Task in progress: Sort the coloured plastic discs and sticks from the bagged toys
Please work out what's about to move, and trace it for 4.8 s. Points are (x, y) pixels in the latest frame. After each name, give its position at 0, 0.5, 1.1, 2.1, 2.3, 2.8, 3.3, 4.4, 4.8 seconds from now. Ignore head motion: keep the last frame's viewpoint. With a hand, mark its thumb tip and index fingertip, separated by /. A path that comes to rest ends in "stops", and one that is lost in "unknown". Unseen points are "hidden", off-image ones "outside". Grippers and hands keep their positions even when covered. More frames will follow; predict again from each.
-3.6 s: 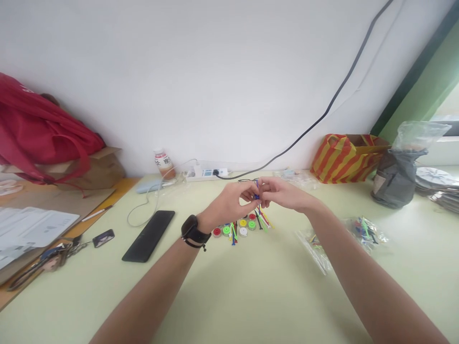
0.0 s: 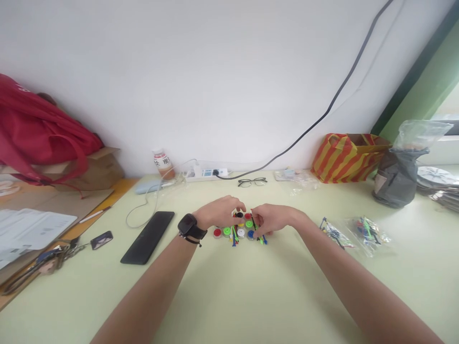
clear plastic bag: (333, 236) (333, 236) (333, 236) (313, 205) (308, 204) (309, 182) stops
left hand: (244, 222)/(246, 215) (248, 218)/(251, 216) (269, 222)/(269, 219) (287, 204)/(284, 192) (297, 231)/(290, 197) (290, 220)/(293, 215) (271, 203)/(277, 198) (276, 197)/(273, 189) (274, 205)/(268, 202)
right hand: (256, 240)/(261, 228) (263, 232)/(260, 223) (290, 201)/(290, 202) (310, 193)/(316, 194) (315, 185)/(312, 183) (336, 170)/(333, 167) (287, 206)/(288, 207) (272, 199)/(273, 199) (278, 203)/(273, 200)

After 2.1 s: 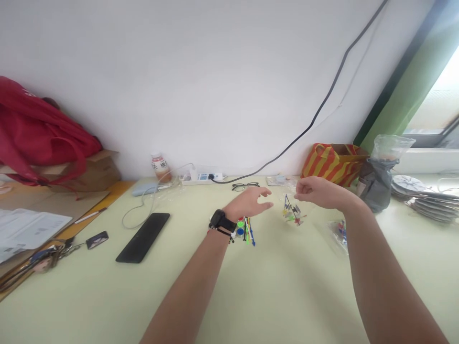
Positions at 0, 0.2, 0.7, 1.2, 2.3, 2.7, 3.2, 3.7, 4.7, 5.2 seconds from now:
clear plastic bag: (292, 205) (288, 205) (295, 187) stops
yellow plastic disc: hidden hidden hidden hidden (262, 198) (262, 199) (261, 221) stops
yellow plastic stick: hidden hidden hidden hidden (264, 200) (264, 197) (272, 221) (281, 224) stops
black plastic disc: hidden hidden (288, 236) (288, 236) (288, 236) (288, 236) (288, 237) (266, 198) (265, 197) (267, 212)
black plastic stick: hidden hidden (287, 236) (287, 236) (287, 236) (287, 236) (286, 235) (267, 198) (267, 197) (272, 201)
left hand: (275, 206)/(273, 195) (283, 231)/(279, 201) (278, 222)/(281, 218) (262, 206)/(267, 201) (264, 200)/(263, 192) (263, 207)/(258, 204) (261, 225)/(264, 223) (265, 217)/(268, 198) (267, 203)/(269, 201) (272, 219)/(274, 218)
right hand: (295, 196)/(301, 198) (300, 190)/(297, 188) (320, 176)/(318, 174) (276, 209)/(277, 210) (261, 201)/(262, 202) (267, 206)/(263, 203) (290, 241)/(289, 234) (264, 207)/(270, 199) (271, 201)/(267, 199) (276, 209)/(273, 208)

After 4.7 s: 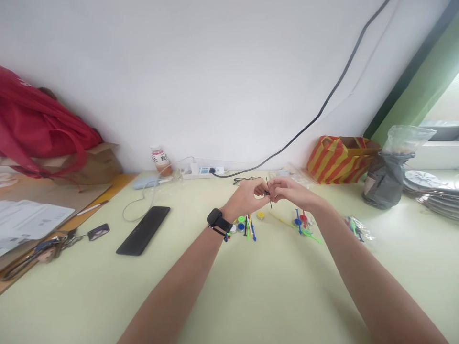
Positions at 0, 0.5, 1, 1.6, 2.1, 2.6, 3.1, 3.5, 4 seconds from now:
black plastic disc: (267, 192) (269, 207) (270, 219) (269, 214) stops
black plastic stick: (269, 192) (274, 196) (285, 211) (281, 211) stops
blue plastic disc: (298, 222) (298, 222) (298, 222) (295, 218) (271, 189) (269, 201) (269, 208) (273, 232) (264, 223)
blue plastic stick: (298, 222) (298, 222) (298, 222) (296, 219) (272, 192) (271, 198) (273, 193) (280, 216) (278, 214)
left hand: (269, 198)/(271, 196) (273, 215)/(276, 213) (273, 225)/(276, 222) (270, 218)/(270, 216) (273, 195)/(274, 192) (269, 207)/(268, 204) (270, 214)/(268, 212) (271, 238)/(275, 237) (264, 227)/(266, 217)
right hand: (273, 196)/(270, 194) (278, 204)/(275, 204) (297, 218)/(299, 213) (296, 221)/(289, 210) (271, 192)/(268, 189) (274, 205)/(272, 201) (275, 202)/(274, 203) (280, 211)/(279, 208) (306, 220)/(305, 216)

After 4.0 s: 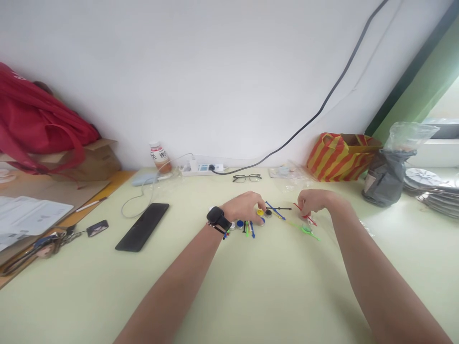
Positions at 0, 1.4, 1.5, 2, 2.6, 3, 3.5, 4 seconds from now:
red plastic disc: (304, 212) (264, 199) (269, 215) (266, 221) (265, 220) (263, 219) stops
red plastic stick: (306, 213) (269, 197) (274, 202) (274, 202) (283, 208) stops
green plastic disc: (306, 229) (306, 229) (306, 229) (306, 229) (306, 229) (306, 225) (287, 202) (279, 202)
green plastic stick: (309, 232) (309, 232) (309, 232) (309, 232) (309, 232) (309, 227) (289, 201) (280, 201)
left hand: (263, 223)/(265, 214) (271, 210)/(266, 209) (271, 219)/(268, 216) (267, 229)/(269, 226) (265, 228)/(266, 225) (265, 225)/(266, 219) (260, 224)/(263, 209) (260, 223)/(262, 208)
right hand: (305, 217)/(303, 213) (272, 201)/(272, 203) (273, 209)/(273, 208) (274, 206)/(272, 209) (306, 225)/(300, 220) (310, 225)/(307, 223) (291, 208)/(294, 204) (281, 211)/(277, 205)

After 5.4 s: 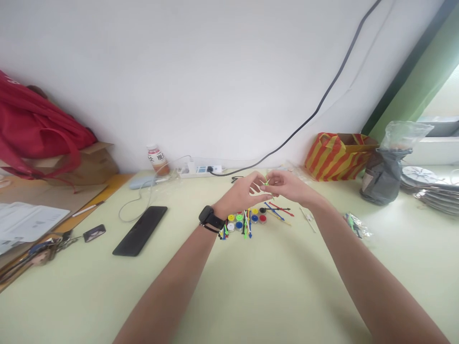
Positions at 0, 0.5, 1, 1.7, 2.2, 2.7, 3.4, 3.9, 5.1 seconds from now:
red plastic stick: (282, 209) (282, 209) (282, 209) (283, 214) (280, 214) (280, 214) (280, 214) (280, 214) (277, 223)
green plastic disc: (266, 183) (262, 185) (266, 204) (259, 218) (255, 226) stops
green plastic stick: (267, 182) (266, 180) (270, 191) (275, 209) (277, 215) (277, 215) (277, 215) (277, 215) (275, 223)
white plastic disc: (308, 217) (308, 217) (308, 217) (308, 217) (309, 217) (296, 204) (269, 181) (267, 186) (266, 232)
white plastic stick: (309, 221) (309, 221) (309, 221) (309, 221) (311, 222) (297, 202) (271, 185) (270, 187) (279, 220)
left hand: (273, 196)/(269, 187) (267, 189)/(268, 186) (269, 211)/(269, 209) (264, 237)/(265, 232) (261, 229)/(264, 214) (258, 213)/(260, 208) (269, 179)/(273, 178) (269, 190)/(274, 187) (271, 231)/(270, 216)
right hand: (262, 189)/(267, 188) (265, 189)/(265, 186) (275, 196)/(271, 195) (279, 219)/(277, 209) (300, 217)/(308, 208) (297, 209)/(295, 206) (268, 179)/(266, 184) (268, 188)/(269, 189) (277, 220)/(274, 212)

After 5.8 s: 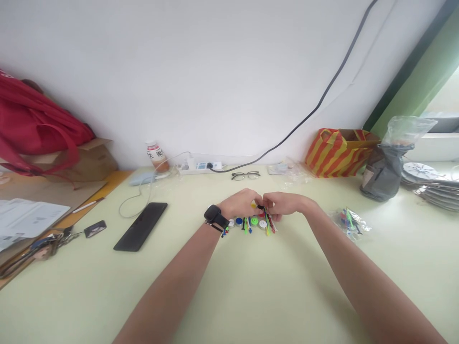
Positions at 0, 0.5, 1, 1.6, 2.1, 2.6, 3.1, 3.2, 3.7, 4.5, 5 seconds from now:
clear plastic bag: (351, 222) (351, 222) (351, 222) (336, 219) (304, 206) (299, 176) (299, 170) stops
red plastic disc on stick: hidden hidden hidden hidden hidden (287, 218) (285, 216) (285, 216) (280, 206) (273, 184) (285, 196)
left hand: (261, 211)/(265, 211) (256, 217)/(255, 209) (263, 213)/(263, 201) (297, 230)/(296, 218) (295, 237)/(288, 230) (284, 226)/(280, 224) (286, 218)/(289, 217) (288, 220)/(289, 220) (284, 212)/(287, 209) (274, 184)/(268, 183) (289, 203)/(287, 200)
right hand: (270, 217)/(268, 211) (265, 225)/(272, 212) (268, 205)/(273, 202) (325, 210)/(330, 207) (309, 196)/(300, 188) (316, 173)/(311, 168) (321, 170)/(323, 166) (316, 173)/(316, 171) (299, 201)/(295, 198) (295, 228)/(286, 217) (291, 197)/(285, 197)

